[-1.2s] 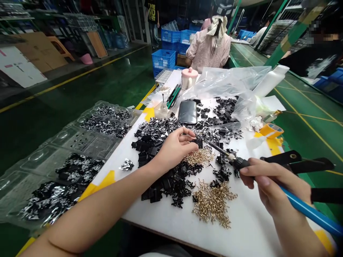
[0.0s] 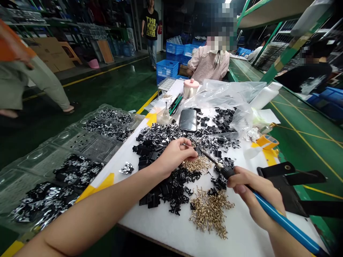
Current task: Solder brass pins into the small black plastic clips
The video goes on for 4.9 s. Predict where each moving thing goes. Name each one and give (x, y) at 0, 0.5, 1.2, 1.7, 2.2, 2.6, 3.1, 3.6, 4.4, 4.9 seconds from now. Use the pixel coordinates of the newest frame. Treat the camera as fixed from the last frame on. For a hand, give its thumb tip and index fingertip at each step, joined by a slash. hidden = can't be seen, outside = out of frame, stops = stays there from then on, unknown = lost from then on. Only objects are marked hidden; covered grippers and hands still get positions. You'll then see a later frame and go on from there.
blue-handled soldering iron: (244, 184) (245, 184) (242, 184) (244, 184) (245, 184) (246, 184) (248, 184) (273, 163) (238, 158) (237, 159)
small black plastic clip: (197, 150) (196, 147) (196, 148) (197, 148) (196, 148) (197, 147) (197, 147) (196, 148) (206, 159) (206, 163)
left hand: (199, 154)/(191, 148) (196, 154)/(193, 145) (195, 155)/(193, 146) (196, 155)/(192, 146) (195, 153)/(191, 145) (197, 151)/(192, 144) (197, 151)/(192, 144) (197, 149)/(196, 143) (208, 156)/(208, 156) (208, 162)/(209, 159)
right hand: (236, 184)/(230, 192) (238, 184)/(231, 191) (236, 184)/(230, 192) (239, 182)/(233, 190) (239, 184)/(232, 191) (241, 183)/(235, 191) (245, 183)/(239, 191) (265, 159)/(253, 164) (229, 154)/(232, 155) (232, 158)/(231, 157)

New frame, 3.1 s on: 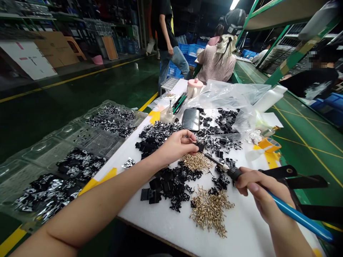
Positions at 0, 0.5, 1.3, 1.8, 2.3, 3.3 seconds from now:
blue-handled soldering iron: (250, 184) (276, 164) (239, 159) (238, 160) (232, 160) (219, 162)
small black plastic clip: (200, 146) (199, 147) (208, 158) (209, 162) (209, 164) hidden
left hand: (200, 149)/(195, 142) (200, 148)/(199, 142) (211, 155)/(211, 155) (211, 160)/(211, 158) (212, 161)/(212, 160) (206, 155)/(206, 148)
right hand: (247, 183)/(240, 190) (267, 160)/(255, 165) (231, 154)/(234, 156) (233, 159)/(232, 157) unknown

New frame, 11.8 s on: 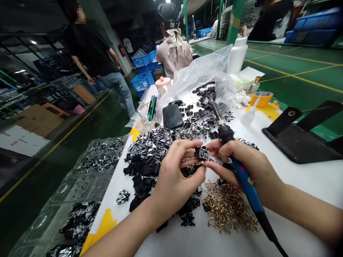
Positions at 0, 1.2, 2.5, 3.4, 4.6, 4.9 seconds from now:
blue-handled soldering iron: (234, 155) (233, 149) (229, 152) (230, 155) (226, 156) (221, 159)
left hand: (205, 165)/(205, 147) (198, 156)/(196, 142) (197, 160)/(199, 148) (208, 164)/(201, 153) (199, 155)/(198, 148) (201, 158)/(201, 149)
right hand: (212, 164)/(224, 166) (214, 157)/(225, 157) (214, 160)/(221, 161) (217, 162)/(222, 162) (212, 162)/(216, 164) (215, 164)/(215, 170)

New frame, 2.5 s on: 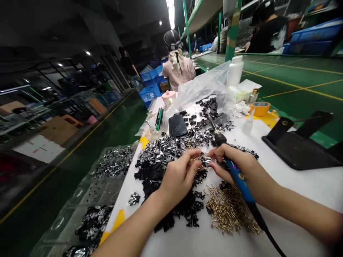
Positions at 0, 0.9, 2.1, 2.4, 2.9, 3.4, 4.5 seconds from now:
blue-handled soldering iron: (228, 157) (228, 160) (225, 161) (222, 164) (225, 166) (230, 172) (229, 160)
left hand: (200, 164)/(202, 154) (210, 168)/(204, 159) (202, 160)/(202, 154) (204, 163)/(204, 155) (202, 164)/(202, 157) (201, 166)/(202, 161) (202, 169)/(207, 157)
right hand: (216, 165)/(221, 165) (218, 167)/(222, 166) (214, 166)/(217, 168) (217, 168)/(216, 174) (218, 169)/(217, 176) (215, 174)/(218, 181) (213, 170)/(224, 169)

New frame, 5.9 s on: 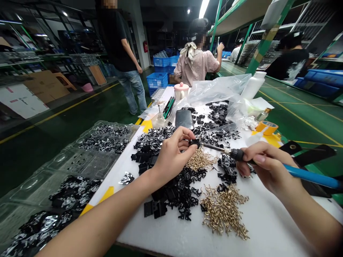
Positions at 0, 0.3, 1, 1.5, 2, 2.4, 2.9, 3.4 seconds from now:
blue-handled soldering iron: (256, 159) (258, 158) (257, 159) (257, 159) (258, 157) (271, 153) (261, 150) (264, 145)
small black plastic clip: (195, 143) (195, 143) (198, 149) (198, 149) (198, 148) (200, 147) (211, 156) hidden
left hand: (197, 146)/(196, 142) (198, 146)/(194, 141) (200, 154)/(196, 145) (200, 153)/(195, 147) (201, 155)/(191, 151) (201, 152)/(190, 148) (204, 161)/(205, 161) (206, 161)/(217, 149)
right hand: (253, 156)/(247, 160) (255, 154)/(248, 158) (256, 155)/(250, 160) (256, 155)/(251, 160) (256, 152)/(251, 158) (269, 146)/(264, 153) (248, 145)/(246, 155) (242, 152)/(252, 151)

